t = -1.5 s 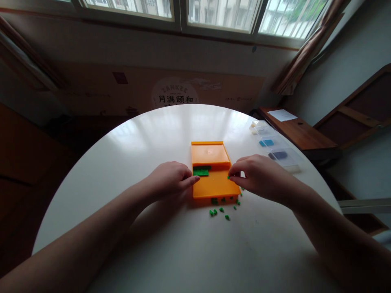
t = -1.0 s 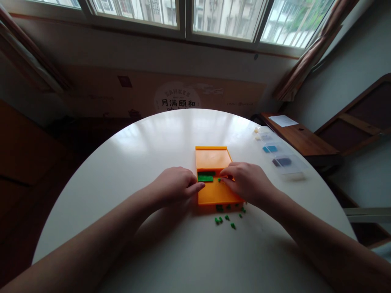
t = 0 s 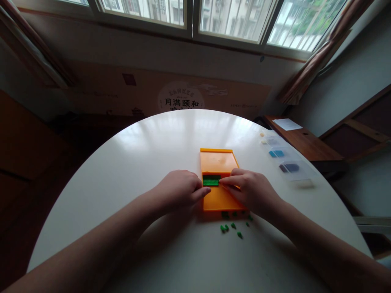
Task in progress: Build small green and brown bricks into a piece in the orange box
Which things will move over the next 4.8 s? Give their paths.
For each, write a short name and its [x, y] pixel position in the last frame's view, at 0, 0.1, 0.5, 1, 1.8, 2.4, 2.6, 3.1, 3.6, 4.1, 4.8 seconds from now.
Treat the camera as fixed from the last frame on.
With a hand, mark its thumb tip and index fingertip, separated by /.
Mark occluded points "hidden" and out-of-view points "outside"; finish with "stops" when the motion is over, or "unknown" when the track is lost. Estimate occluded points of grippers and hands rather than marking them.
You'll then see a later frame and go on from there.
small green brick: [227, 228] [227, 228] [227, 228] [227, 228] [227, 228] [227, 228] [227, 228] [227, 228] [231, 187] [222, 182] [220, 181]
right hand: [226, 186]/[221, 186] [226, 185]/[220, 186] [226, 185]/[220, 184] [230, 181]/[223, 179] [226, 179]/[224, 181] [233, 179]/[226, 178] [237, 202]/[232, 207] [235, 226]/[240, 232] [234, 189]/[232, 191] [227, 182]/[224, 182] [224, 181]/[224, 183]

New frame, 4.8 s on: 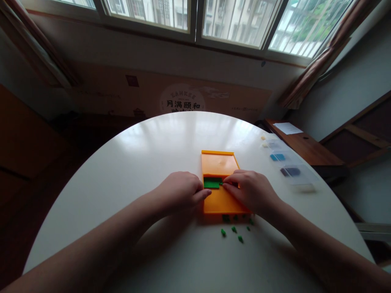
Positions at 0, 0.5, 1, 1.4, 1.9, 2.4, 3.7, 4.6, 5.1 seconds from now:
small green brick: [234, 230] [234, 230] [234, 230] [234, 230] [234, 230] [234, 228] [224, 190] [221, 185] [221, 185]
right hand: [226, 184]/[225, 186] [226, 184]/[225, 186] [225, 183]/[225, 185] [228, 183]/[226, 184] [260, 205]/[256, 212] [243, 227]/[251, 235] [229, 189]/[226, 189] [227, 185]/[227, 187] [225, 186]/[227, 187]

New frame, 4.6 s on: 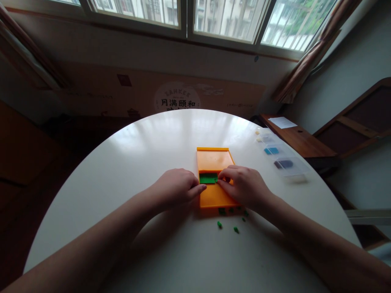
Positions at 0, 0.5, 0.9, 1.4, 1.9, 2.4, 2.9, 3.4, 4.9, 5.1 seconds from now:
small green brick: [219, 225] [219, 225] [219, 225] [219, 225] [219, 224] [222, 197] [225, 176] [222, 179] [220, 183] [220, 183]
right hand: [221, 180]/[222, 182] [220, 181]/[222, 182] [220, 180]/[222, 181] [237, 200]/[236, 204] [228, 227]/[234, 229] [231, 228]/[231, 235] [234, 187]/[227, 188] [231, 176]/[226, 175] [227, 184]/[222, 185] [224, 182]/[223, 183]

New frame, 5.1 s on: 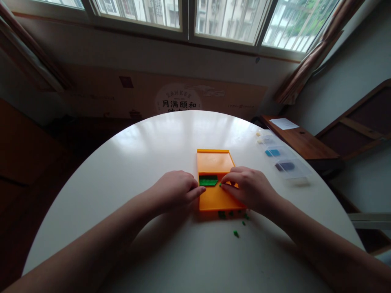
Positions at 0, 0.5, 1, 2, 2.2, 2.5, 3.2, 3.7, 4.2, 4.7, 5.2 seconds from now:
small green brick: hidden hidden hidden [251, 200] [251, 200] [251, 200] [251, 200] [251, 200] [251, 200] [252, 199] [256, 192]
left hand: [204, 190]/[190, 199] [204, 190]/[191, 199] [205, 190]/[191, 199] [205, 188]/[191, 199] [205, 188]/[191, 199] [205, 188]/[190, 198] [204, 188]/[190, 198] [203, 187]/[189, 198] [203, 188]/[189, 197] [204, 186]/[189, 198] [197, 169]/[180, 180]
right hand: [224, 185]/[223, 185] [222, 184]/[222, 186] [221, 183]/[222, 186] [248, 182]/[248, 184] [261, 218]/[252, 220] [272, 231]/[256, 228] [280, 215]/[269, 211] [262, 195]/[256, 198] [262, 199]/[258, 202] [263, 200]/[253, 202] [264, 194]/[257, 198]

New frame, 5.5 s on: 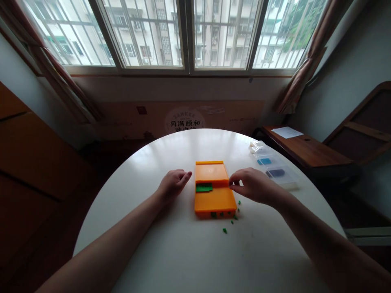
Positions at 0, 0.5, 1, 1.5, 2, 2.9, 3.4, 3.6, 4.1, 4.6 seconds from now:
small green brick: [230, 186] [217, 193] [216, 194] [215, 194] [213, 193] stops
left hand: [191, 173]/[181, 185] [193, 175]/[185, 188] [192, 178]/[184, 189] [194, 185]/[195, 186] [195, 188]/[197, 185] [196, 191]/[199, 182] [198, 194]/[200, 182] stops
right hand: [233, 188]/[230, 190] [219, 192]/[217, 194] [227, 189]/[219, 191] [223, 195]/[215, 197] [224, 192]/[214, 193] [223, 194]/[214, 194] [220, 195]/[212, 194] stops

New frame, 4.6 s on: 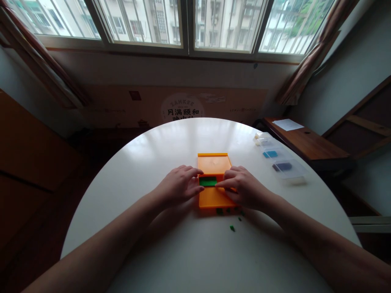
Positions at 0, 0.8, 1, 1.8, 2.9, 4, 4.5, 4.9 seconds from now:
left hand: [202, 189]/[204, 176] [202, 188]/[204, 176] [202, 189]/[203, 176] [202, 188]/[203, 177] [202, 188]/[204, 175] [200, 185]/[202, 173] [199, 185]/[202, 174] [197, 173]/[198, 168]
right hand: [224, 190]/[215, 188] [224, 190]/[214, 187] [224, 190]/[214, 188] [226, 186]/[218, 186] [235, 186]/[228, 189] [245, 215]/[244, 222] [245, 213]/[242, 219] [246, 217]/[246, 223]

